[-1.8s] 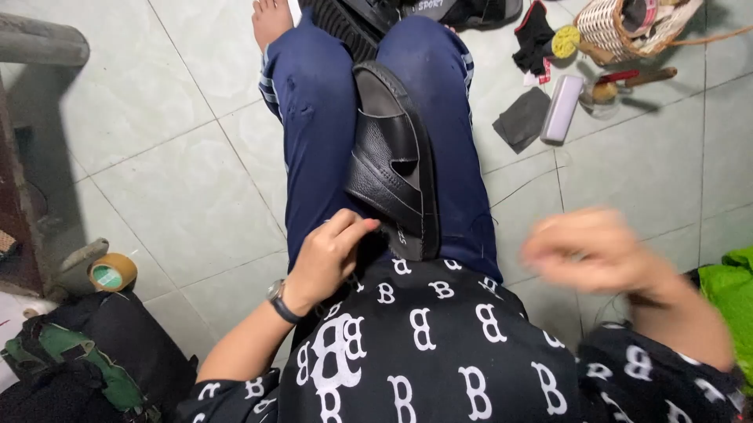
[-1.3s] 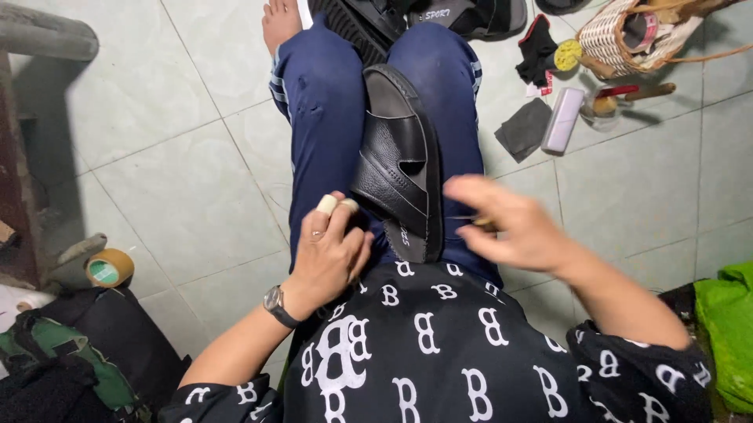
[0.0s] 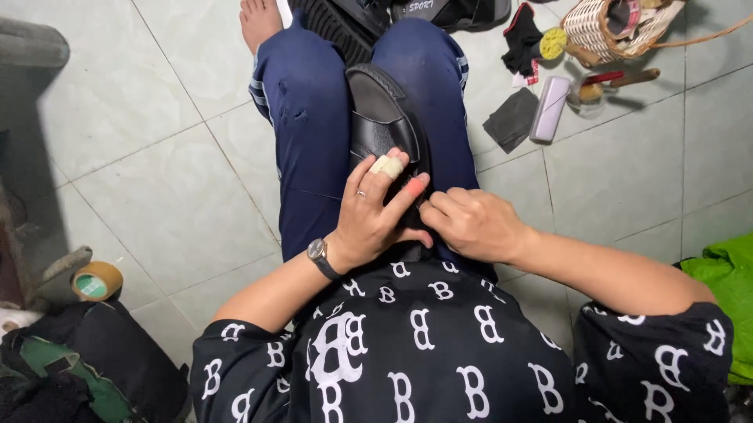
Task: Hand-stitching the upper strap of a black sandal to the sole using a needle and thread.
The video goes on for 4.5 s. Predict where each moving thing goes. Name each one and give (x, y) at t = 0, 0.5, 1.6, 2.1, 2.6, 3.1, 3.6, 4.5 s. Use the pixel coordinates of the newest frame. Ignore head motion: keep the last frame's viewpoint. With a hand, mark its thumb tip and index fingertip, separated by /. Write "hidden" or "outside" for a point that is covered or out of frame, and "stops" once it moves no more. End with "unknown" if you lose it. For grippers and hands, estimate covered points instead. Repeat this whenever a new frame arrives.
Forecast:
wooden-handled stitching awl: (456, 216) (451, 219) (495, 235) (468, 238) (462, 227) (455, 216) (459, 208) (461, 210)
thin sewing thread: hidden hidden hidden (434, 220) (431, 211) (426, 238) (403, 213) hidden
left hand: (439, 242)/(428, 173) (376, 262)/(378, 256) (400, 239)/(399, 215) (393, 242)/(390, 201) (233, 236)/(253, 209) (366, 261)/(363, 276) (311, 189)/(289, 159) (426, 240)/(405, 179)
right hand: (438, 214)/(420, 203) (432, 216)/(423, 210) (505, 245)/(455, 226) (438, 242)/(435, 243) (686, 236)/(717, 241) (431, 213)/(414, 191) (446, 216)/(420, 198) (443, 209)/(418, 194)

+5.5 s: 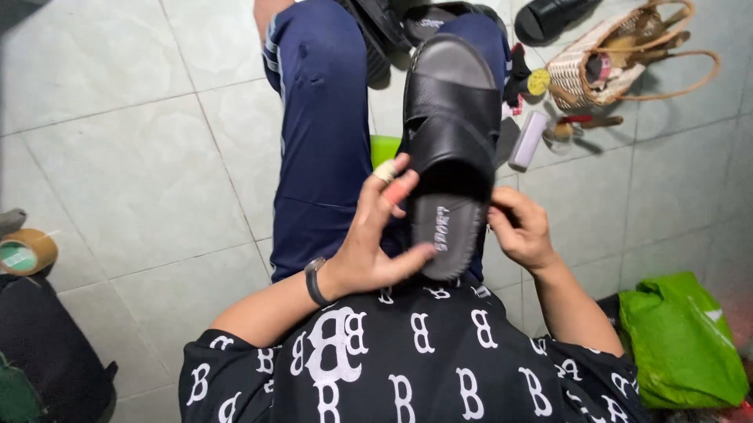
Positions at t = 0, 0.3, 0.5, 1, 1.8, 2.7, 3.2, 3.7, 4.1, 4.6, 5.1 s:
black leather slide sandal: (451, 153) (461, 165) (451, 166) (406, 171) (403, 186) (406, 174) (408, 175) (410, 171) (411, 170) (407, 169) (402, 175)
wooden-handled stitching awl: hidden hidden hidden (480, 220) (545, 223) (503, 220) (480, 218) (485, 216) (486, 218) (470, 214) (465, 222)
thin sewing thread: hidden hidden hidden hidden (464, 224) (449, 217) (458, 236) (435, 215) (434, 212) hidden hidden
left hand: (435, 247)/(414, 169) (462, 272)/(435, 176) (444, 259)/(437, 191) (403, 269)/(414, 267) (405, 243)/(406, 238) (231, 217)/(253, 184) (391, 257)/(394, 269) (331, 172)/(319, 134) (440, 244)/(443, 167) (375, 238)/(364, 212) (405, 253)/(414, 250)
right hand: (487, 212)/(485, 200) (494, 217)/(491, 211) (486, 215)/(483, 210) (462, 217)/(447, 204) (545, 239)/(507, 200) unknown

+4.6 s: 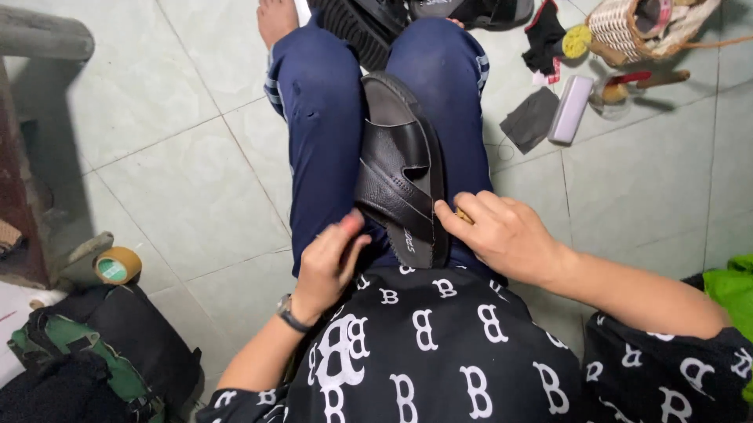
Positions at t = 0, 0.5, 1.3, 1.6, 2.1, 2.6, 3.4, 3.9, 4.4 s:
wooden-handled stitching awl: (465, 216) (465, 222) (462, 222) (553, 221) (474, 219) (726, 211) (478, 212) (486, 217) (474, 225)
thin sewing thread: hidden hidden hidden (462, 219) (445, 212) (451, 217) (418, 220) hidden hidden
left hand: (374, 243)/(358, 220) (405, 257)/(414, 253) (412, 236)/(403, 210) (411, 252)/(412, 227) (381, 245)/(392, 222) (342, 217)/(328, 187) (326, 199)/(320, 153) (441, 256)/(424, 186) (389, 221)/(376, 188)
right hand: (461, 217)/(438, 203) (453, 220)/(438, 203) (454, 225)/(433, 206) (561, 229)/(510, 199) (460, 210)/(452, 201) (722, 202)/(715, 186) (467, 219)/(438, 204) (466, 215)/(441, 202) (450, 223)/(432, 203)

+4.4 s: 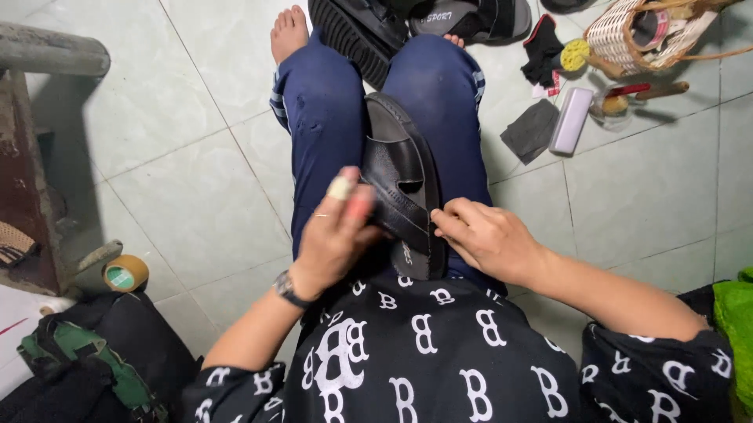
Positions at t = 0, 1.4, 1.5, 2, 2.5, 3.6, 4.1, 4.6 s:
wooden-handled stitching awl: (468, 227) (513, 230) (507, 225) (480, 223) hidden (469, 216) (462, 222) (468, 218)
thin sewing thread: hidden (456, 221) (455, 218) (439, 220) (451, 209) (415, 223) hidden hidden
left hand: (384, 224)/(370, 192) (374, 246)/(385, 236) (375, 244)/(384, 235) (370, 239)/(381, 234) (254, 205)/(260, 179) (426, 256)/(419, 182) (380, 234)/(349, 199) (400, 246)/(406, 239)
right hand: (444, 226)/(427, 206) (477, 231)/(473, 230) (476, 226)/(474, 214) (458, 235)/(453, 236) (748, 127)/(729, 143) (461, 217)/(430, 205) (449, 229)/(433, 209) (451, 219)/(433, 198)

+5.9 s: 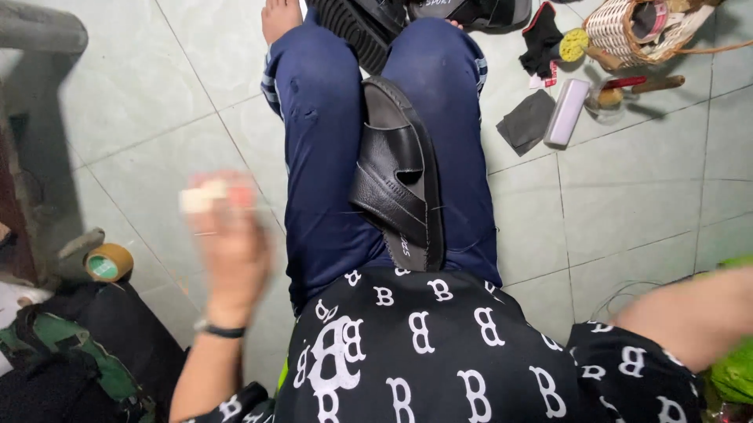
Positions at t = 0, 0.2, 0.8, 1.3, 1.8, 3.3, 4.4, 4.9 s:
thin sewing thread: (441, 208) (442, 212) (418, 216) (420, 221) hidden hidden hidden hidden
left hand: (258, 222)/(254, 183) (364, 237)/(347, 241) (333, 201)/(316, 165) (430, 251)/(419, 183) (439, 254)/(432, 187) (384, 266)/(385, 254) (399, 222)/(403, 214) (413, 241)/(403, 210)

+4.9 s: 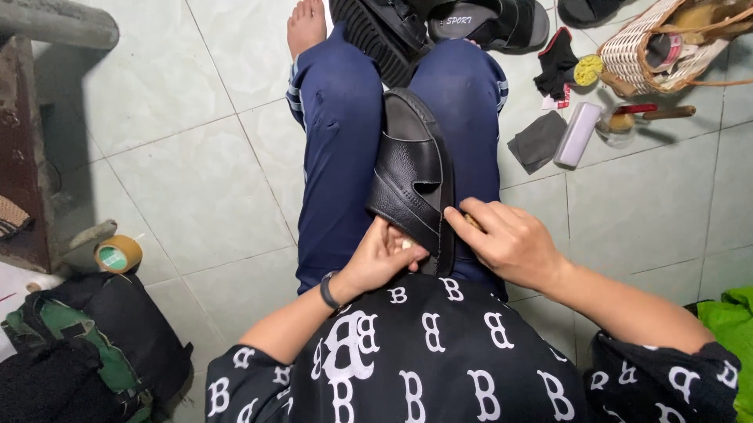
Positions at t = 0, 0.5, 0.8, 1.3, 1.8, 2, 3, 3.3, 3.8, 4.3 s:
wooden-handled stitching awl: (472, 221) (495, 222) (493, 222) (479, 223) (554, 220) (546, 221) (514, 224) (485, 224) (488, 211) (478, 222)
thin sewing thread: hidden hidden hidden hidden (472, 213) (465, 213) (465, 216) (453, 237) (430, 225) hidden
left hand: (418, 250)/(410, 219) (424, 244)/(417, 222) (431, 248)/(430, 243) (413, 240)/(409, 226) (407, 240)/(405, 226) (399, 260)/(418, 238) (376, 232)/(363, 222) (367, 244)/(373, 260) (399, 234)/(398, 181) (453, 258)/(442, 195)
right hand: (465, 224)/(449, 207) (484, 230)/(458, 206) (482, 221)/(456, 204) (456, 224)/(448, 209) (546, 221)/(500, 197) (503, 280)/(467, 258) (505, 213)/(505, 171) (461, 207)/(433, 191) (479, 217)/(452, 203) (459, 221)/(444, 207)

